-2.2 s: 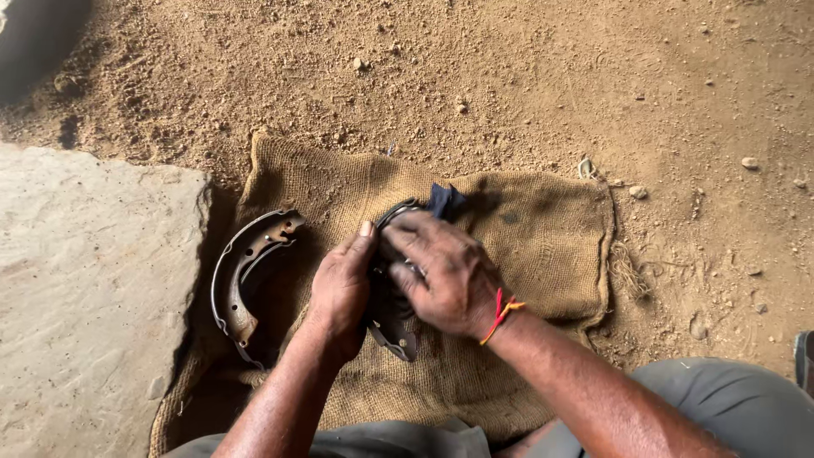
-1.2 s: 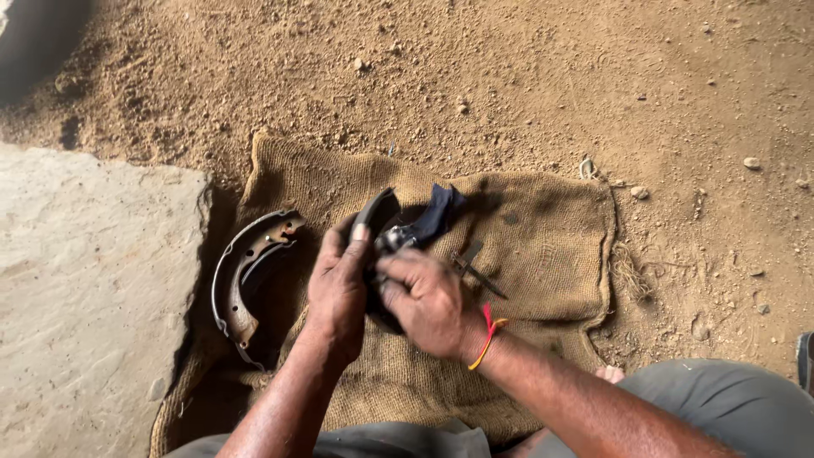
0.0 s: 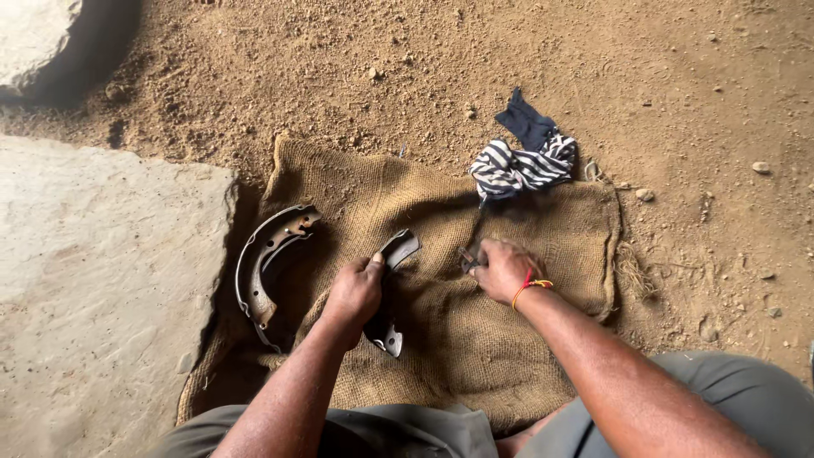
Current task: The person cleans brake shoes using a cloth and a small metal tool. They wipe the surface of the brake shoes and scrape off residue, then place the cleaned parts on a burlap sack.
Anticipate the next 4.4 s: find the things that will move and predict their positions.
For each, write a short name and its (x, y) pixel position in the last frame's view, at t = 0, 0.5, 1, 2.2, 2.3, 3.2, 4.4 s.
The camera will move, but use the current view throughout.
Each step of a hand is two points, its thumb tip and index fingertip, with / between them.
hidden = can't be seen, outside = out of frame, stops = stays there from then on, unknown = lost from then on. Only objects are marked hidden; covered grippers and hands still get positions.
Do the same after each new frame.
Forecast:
small thin metal scraper: (474, 260) (483, 244) (462, 228) (412, 266) (412, 265) (406, 270) (412, 248)
left hand: (379, 254)/(382, 271) (386, 271)/(380, 264) (381, 272)/(377, 267) (382, 269)/(379, 266) (383, 270)/(379, 269) (385, 266)/(377, 261) (377, 259)/(381, 272)
right hand: (475, 271)/(486, 265) (485, 244)/(492, 253) (467, 232)/(471, 229) (435, 271)/(433, 270) (434, 267)/(433, 265) (428, 275)/(426, 272) (437, 252)/(436, 252)

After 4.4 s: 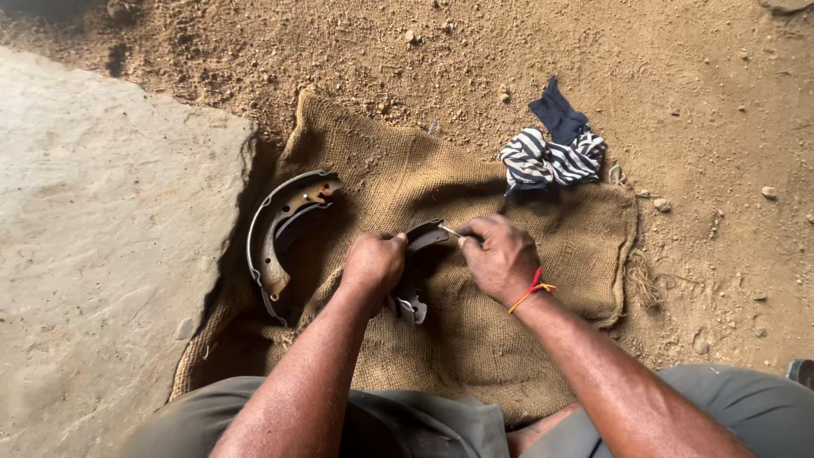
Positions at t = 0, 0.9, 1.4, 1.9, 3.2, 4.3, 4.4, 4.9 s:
dark curved brake shoe: (407, 258) (409, 260) (409, 257) (411, 257) (415, 235) (402, 238) stops
small thin metal scraper: (454, 233) (431, 249) (425, 249) (450, 233) (451, 231) (454, 233) (446, 240) (442, 240)
left hand: (400, 239)/(400, 253) (402, 232)/(405, 253) (402, 230)/(402, 241) (401, 233)/(399, 244) (407, 232)/(393, 228) (390, 220)/(376, 225) stops
right hand: (465, 240)/(463, 239) (442, 256)/(436, 250) (437, 257)/(428, 246) (460, 240)/(457, 233) (456, 239)/(452, 233) (460, 238)/(459, 239) (454, 248)/(450, 247) (450, 245)/(445, 247)

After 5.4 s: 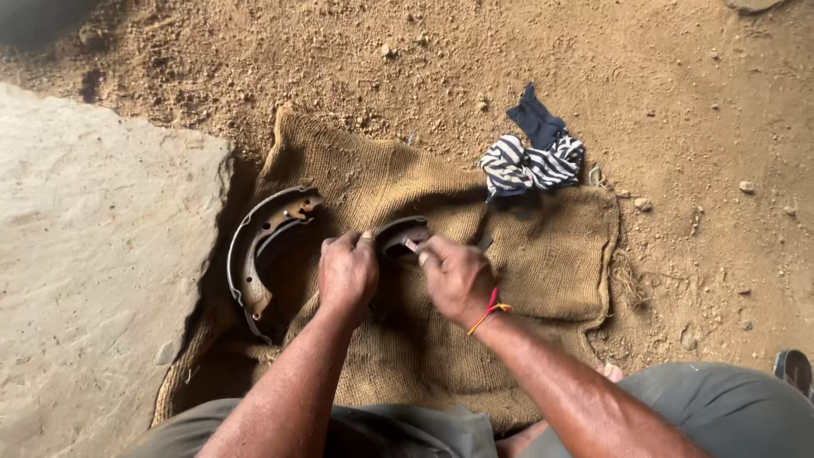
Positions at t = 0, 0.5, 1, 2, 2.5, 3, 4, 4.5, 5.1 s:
small thin metal scraper: (415, 248) (435, 241) (427, 241) (408, 251) (411, 243) (405, 254) (425, 244) (413, 256) (424, 242)
left hand: (368, 232)/(361, 234) (375, 242)/(366, 231) (365, 246)/(372, 243) stops
right hand: (425, 254)/(422, 252) (440, 244)/(439, 242) (435, 247)/(432, 246) (417, 258)/(413, 257) (421, 249)/(417, 248) (413, 256)/(408, 252) (432, 251)/(428, 248) (422, 261)/(418, 258) (431, 248)/(426, 241)

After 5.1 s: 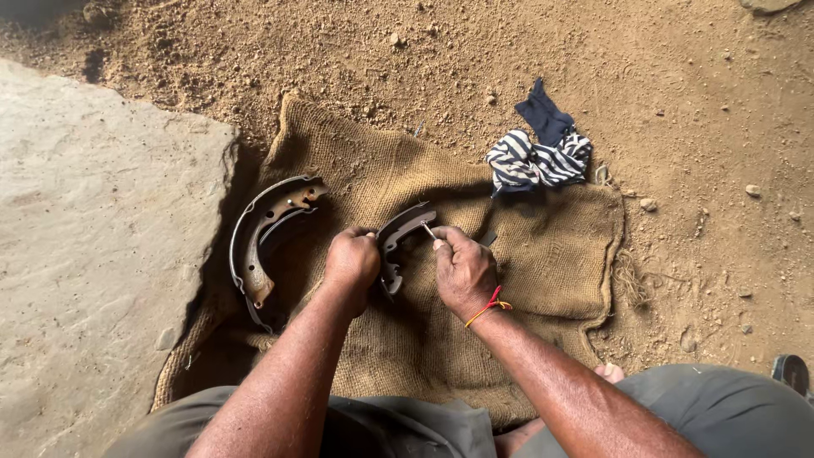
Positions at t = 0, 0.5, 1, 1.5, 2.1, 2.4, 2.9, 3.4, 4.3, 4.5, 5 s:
small thin metal scraper: (432, 234) (420, 246) (430, 235) (436, 232) (428, 232) (418, 239) (410, 248) (417, 243) (439, 222) (427, 226) (407, 234)
right hand: (439, 241)/(434, 234) (427, 246)/(424, 247) (440, 242)/(432, 239) (444, 237)/(436, 230) (435, 234)/(431, 232) (429, 242)/(422, 246) (417, 248)/(412, 243) (424, 247)/(419, 248) (447, 222)/(447, 221) (432, 225)/(434, 228) (412, 235)/(412, 233)

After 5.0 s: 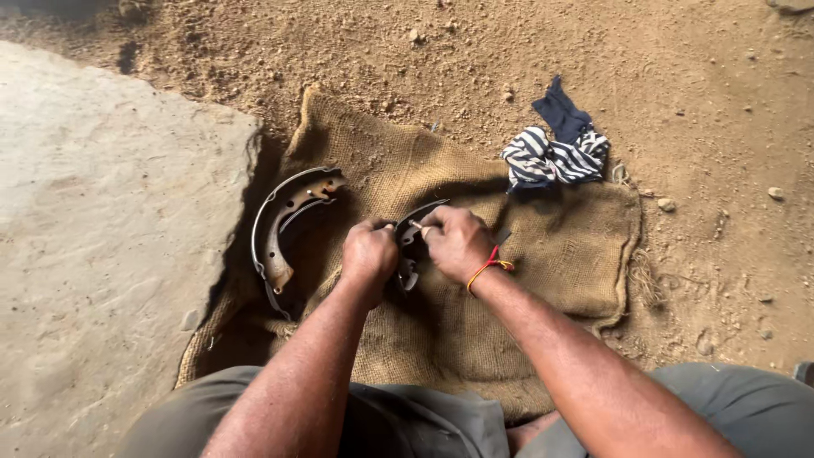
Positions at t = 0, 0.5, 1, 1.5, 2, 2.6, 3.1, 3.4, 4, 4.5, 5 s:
dark curved brake shoe: (406, 233) (406, 234) (401, 231) (403, 233) (406, 233) (412, 226) (441, 227) (434, 224) (430, 224) (433, 224) (427, 228)
small thin metal scraper: (420, 228) (413, 261) (410, 280) (409, 282) (417, 279) (517, 214) (489, 214) (479, 210) (453, 223) (443, 231) (431, 236)
left hand: (389, 228)/(392, 225) (388, 231)/(392, 229) (382, 227)/(385, 225) (386, 227)/(387, 228) (388, 226)/(391, 230) (425, 219)/(371, 218) (416, 254)/(413, 240) (411, 251)/(409, 245) (409, 246)/(403, 241) (408, 248)/(400, 244) (397, 247)/(394, 242)
right hand: (425, 229)/(424, 227) (414, 260)/(409, 255) (419, 281)/(415, 277) (413, 282)/(406, 276) (429, 284)/(427, 280) (528, 221)/(520, 218) (498, 219)/(491, 210) (492, 226)/(480, 206) (459, 233)/(449, 222) (453, 239)/(440, 221) (437, 243)/(427, 236)

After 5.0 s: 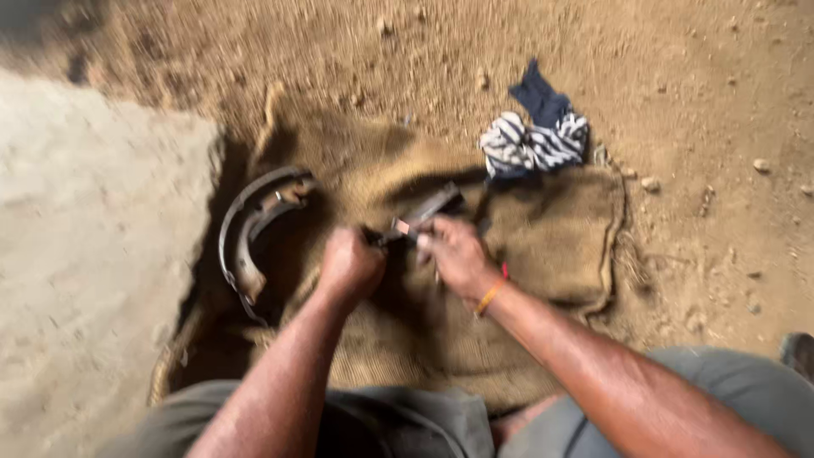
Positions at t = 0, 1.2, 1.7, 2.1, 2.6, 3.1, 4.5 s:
small thin metal scraper: (411, 232) (416, 226) (452, 184) (447, 183) (435, 198) (451, 192) (433, 216)
left hand: (377, 245)/(375, 241) (376, 252)/(370, 246) (393, 233)/(382, 236) (391, 231)/(383, 229) (387, 227)/(381, 228) (387, 233)/(382, 233) (391, 232)/(375, 240)
right hand: (418, 239)/(407, 232) (422, 231)/(413, 225) (463, 201)/(454, 180) (471, 203)/(452, 180) (452, 212)/(435, 191) (461, 201)/(448, 183) (449, 219)/(437, 210)

